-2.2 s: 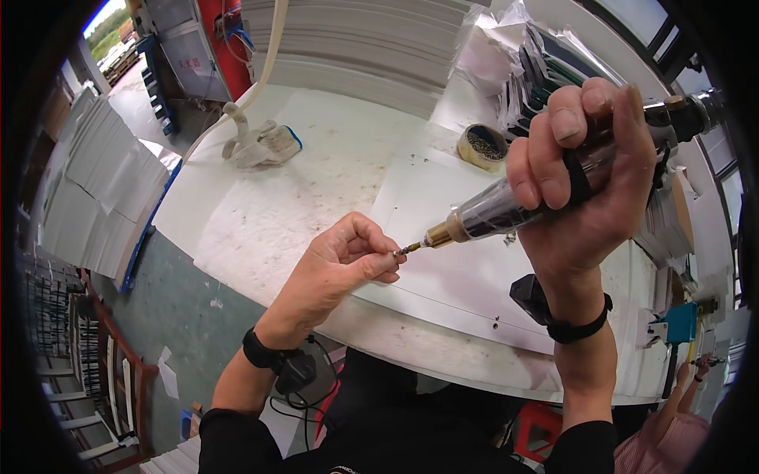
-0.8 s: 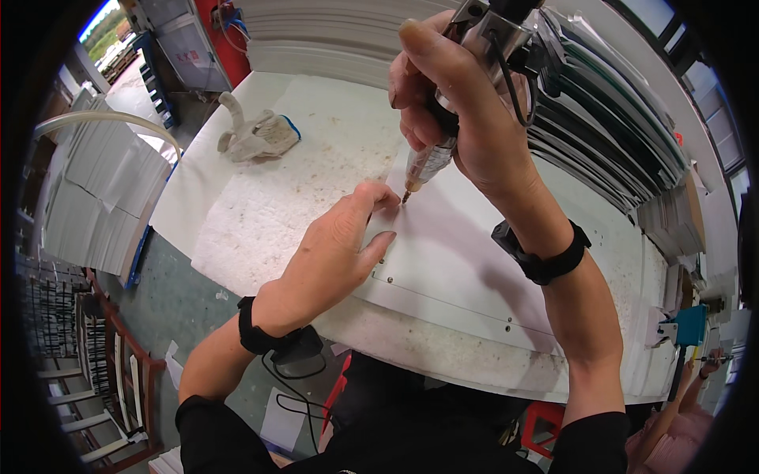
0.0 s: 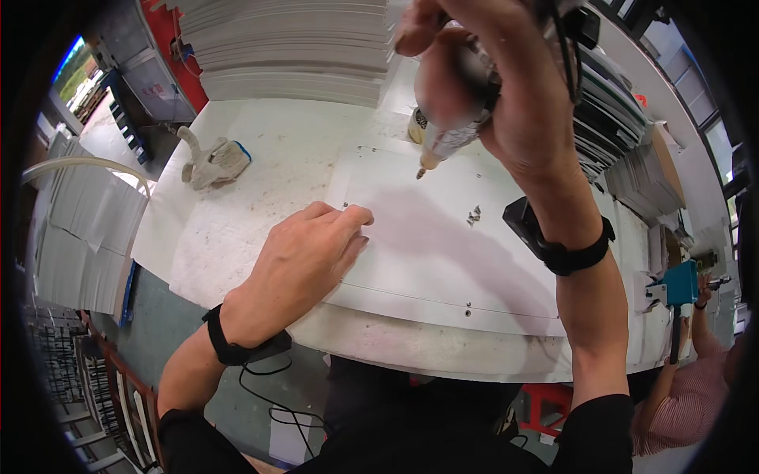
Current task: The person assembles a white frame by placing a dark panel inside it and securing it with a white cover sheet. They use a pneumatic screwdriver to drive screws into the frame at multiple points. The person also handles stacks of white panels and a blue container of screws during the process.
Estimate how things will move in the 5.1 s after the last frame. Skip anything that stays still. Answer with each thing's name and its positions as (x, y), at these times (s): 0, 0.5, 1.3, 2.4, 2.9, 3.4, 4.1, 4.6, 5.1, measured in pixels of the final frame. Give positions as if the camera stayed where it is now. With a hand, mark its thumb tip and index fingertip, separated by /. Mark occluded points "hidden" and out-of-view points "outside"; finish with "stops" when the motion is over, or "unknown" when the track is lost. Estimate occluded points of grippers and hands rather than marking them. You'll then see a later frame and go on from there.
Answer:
pneumatic screwdriver: (468, 83) (627, 168) (611, 176) (392, 44) (369, 54) (363, 55) (345, 60) (204, 200) (244, 190)
small metal screw: hidden (467, 220) (433, 233) (359, 150) (353, 150) (329, 148) (326, 155) (349, 156) (369, 157)
left hand: (363, 243)/(371, 225) (461, 221)/(469, 215) (431, 232)/(422, 221) (350, 162)/(357, 149) (344, 161)/(354, 147) (336, 154)/(350, 136) (327, 156)/(339, 132) (320, 316)/(328, 303) (412, 252)/(418, 223)
right hand: outside/(422, 16) (668, 123)/(621, 123) (687, 122)/(646, 120) outside/(367, 21) outside/(354, 28) (340, 0)/(349, 27) (310, 32)/(330, 53) (204, 216)/(200, 199) (377, 107)/(374, 70)

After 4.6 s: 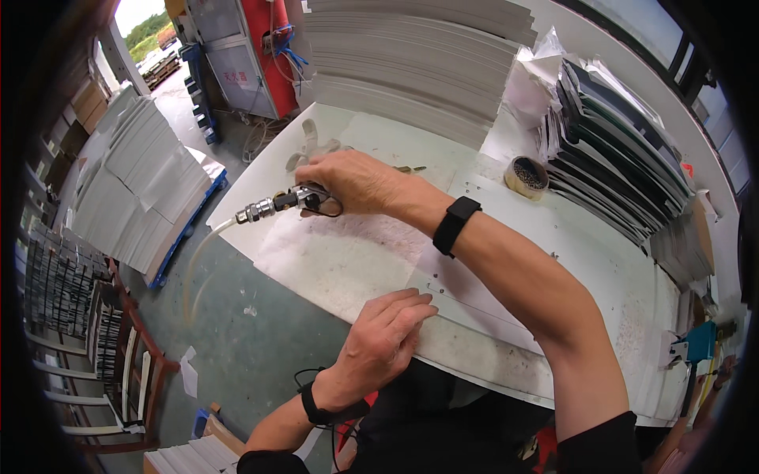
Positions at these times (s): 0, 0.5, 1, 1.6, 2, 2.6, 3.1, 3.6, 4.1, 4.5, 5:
pneumatic screwdriver: (320, 192) (371, 196) stops
white framed panel: (528, 261) (528, 261) (528, 261) (528, 261) (528, 261) (528, 261) (528, 261) (527, 268) (525, 342) (505, 358) (538, 405)
small metal screw: hidden hidden hidden hidden hidden hidden hidden hidden hidden (413, 295) (458, 347)
small metal screw: (481, 189) (492, 194) hidden hidden hidden hidden hidden hidden (499, 284) (452, 291) (514, 305)
bunch of small screws: (554, 256) (554, 256) (549, 255) (545, 248) (537, 169) hidden hidden hidden hidden hidden hidden
left hand: (414, 320)/(430, 308) (506, 277)/(515, 255) (542, 261)/(550, 252) (537, 248)/(540, 241) (537, 174)/(536, 166) (533, 250)/(531, 244) (525, 160)/(524, 155) (430, 240)/(428, 210) (405, 325)/(410, 288) (392, 369)/(389, 344) (459, 390)/(451, 374)
right hand: (313, 207)/(313, 190) (507, 156)/(505, 124) (636, 315)/(632, 305) (624, 367)/(622, 358) (626, 369)/(624, 365) (634, 369)/(629, 363) (635, 366)/(631, 361) (609, 353)/(619, 337) (582, 426)/(596, 407) (577, 417)/(578, 413) (575, 461)/(573, 457)

